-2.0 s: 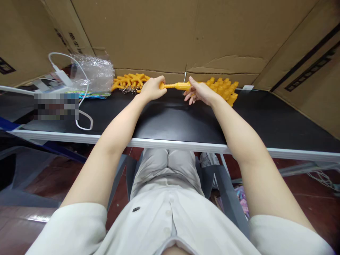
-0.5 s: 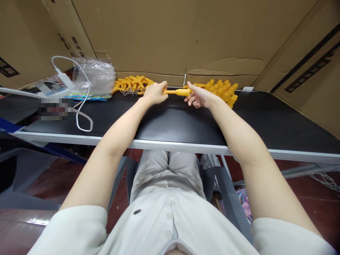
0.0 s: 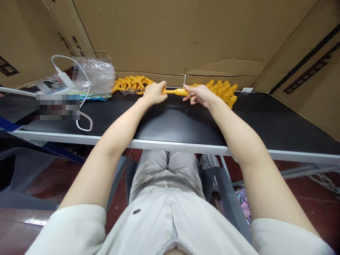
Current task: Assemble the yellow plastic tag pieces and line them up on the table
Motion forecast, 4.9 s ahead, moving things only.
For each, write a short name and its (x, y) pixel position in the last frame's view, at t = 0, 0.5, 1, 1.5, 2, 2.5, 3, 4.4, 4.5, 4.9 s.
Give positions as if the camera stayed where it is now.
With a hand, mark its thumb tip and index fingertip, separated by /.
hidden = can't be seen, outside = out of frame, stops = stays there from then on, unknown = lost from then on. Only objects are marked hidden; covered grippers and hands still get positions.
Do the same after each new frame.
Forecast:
yellow T-handled corkscrew with sleeve: (176, 91) (178, 91) (177, 92) (176, 92) (176, 92) (177, 90) (195, 79) (184, 89) stops
yellow plastic sleeve: hidden hidden hidden hidden hidden hidden hidden (207, 98) (204, 98) (188, 99)
left hand: (164, 97)/(165, 89) (167, 96)/(166, 88) (169, 96)/(166, 89) (168, 96)/(165, 89) (168, 95)/(164, 88) (168, 96)/(166, 85) (165, 94)/(168, 80) (160, 92)/(163, 90) (155, 88)/(157, 85) (158, 84)/(146, 89)
right hand: (178, 83)/(182, 91) (183, 81)/(185, 90) (183, 81)/(184, 91) (179, 83)/(183, 92) (182, 85)/(185, 92) (183, 82)/(183, 91) (189, 77)/(194, 76) (196, 86)/(203, 89) unknown

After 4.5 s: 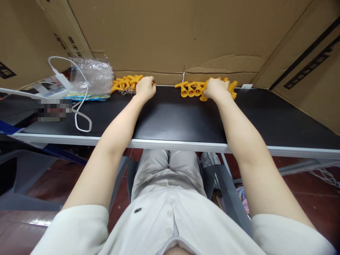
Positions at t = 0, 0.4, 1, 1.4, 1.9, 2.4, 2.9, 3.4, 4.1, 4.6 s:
yellow T-handle with metal spiral: hidden hidden hidden (136, 76) (157, 89) (162, 93) (163, 83) (162, 93) (165, 90) (166, 90)
yellow plastic sleeve: (203, 96) (187, 97) (184, 97) (183, 97) (184, 98) (184, 95) (185, 92) (186, 92) (181, 89) (181, 90)
left hand: (153, 87)/(156, 84) (157, 83)/(145, 88) (151, 82)/(144, 87) (144, 65)/(141, 71) (160, 70)/(154, 79) (165, 97)/(162, 98) (162, 89)/(162, 87) (162, 98)/(159, 94) (161, 96)/(163, 92) (162, 95)/(165, 90)

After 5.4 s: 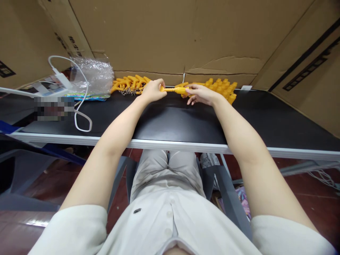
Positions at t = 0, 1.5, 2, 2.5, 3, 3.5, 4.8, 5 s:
right hand: (179, 86)/(183, 91) (179, 94)/(183, 89) (181, 91)/(183, 91) (180, 89)/(183, 92) (179, 86)/(183, 93) (180, 82)/(183, 92) (181, 88)/(183, 94) (180, 88)/(183, 93)

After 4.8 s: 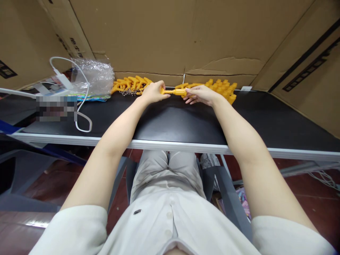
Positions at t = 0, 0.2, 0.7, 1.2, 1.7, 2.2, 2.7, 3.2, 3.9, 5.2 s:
yellow T-handle with metal spiral: (166, 92) (166, 92) (166, 92) (166, 92) (166, 91) (169, 86) (194, 68) (174, 84) (172, 85) (175, 85)
yellow plastic sleeve: (180, 92) (180, 92) (180, 92) (180, 92) (180, 91) (184, 85) (207, 71) hidden hidden (176, 92)
left hand: (167, 97)/(164, 91) (167, 97)/(164, 91) (168, 97)/(164, 91) (167, 98)/(165, 90) (168, 98)/(165, 91) (168, 97)/(168, 82) (167, 98)/(166, 97) stops
right hand: (181, 89)/(183, 94) (180, 88)/(183, 94) (180, 88)/(184, 94) (182, 82)/(184, 93) (180, 92)/(184, 92) (184, 84)/(190, 82) (195, 75)/(199, 68) (181, 93)/(175, 89) (171, 96)/(171, 87) (220, 104)/(222, 103)

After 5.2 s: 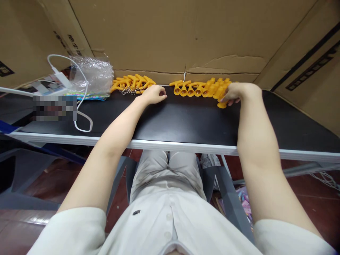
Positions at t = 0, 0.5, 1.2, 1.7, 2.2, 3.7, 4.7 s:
yellow T-handle with metal spiral: hidden hidden hidden hidden hidden (155, 76) (169, 82)
yellow plastic sleeve: (223, 102) (187, 94) (186, 94) (186, 94) (186, 94) (184, 94) (185, 89)
left hand: (164, 97)/(165, 97) (173, 99)/(176, 94) (173, 96)/(175, 94) (173, 96)/(175, 95) (154, 91)/(149, 90) (158, 66)/(155, 72) (173, 75)/(172, 82)
right hand: (221, 104)/(224, 102) (182, 102)/(187, 99) (180, 101)/(183, 99) (181, 99)/(183, 98) (182, 99)/(184, 98) (184, 101)/(183, 94) (182, 94)/(182, 92)

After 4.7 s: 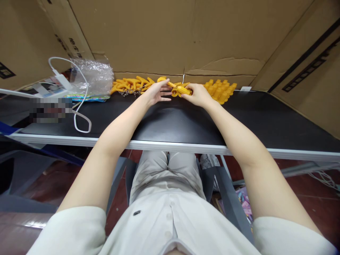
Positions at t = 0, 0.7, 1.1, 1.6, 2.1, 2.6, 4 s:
yellow T-handle with metal spiral: (168, 84) (169, 91) stops
left hand: (172, 76)/(171, 83) (170, 95)/(171, 81) (168, 99)/(168, 93) (161, 96)/(164, 89) (162, 97)/(166, 90) stops
right hand: (181, 95)/(181, 93) (181, 97)/(182, 94) (179, 98)/(181, 91) (179, 99)/(186, 89) (182, 77)/(183, 96) (178, 90)/(185, 93) (178, 89)/(185, 94)

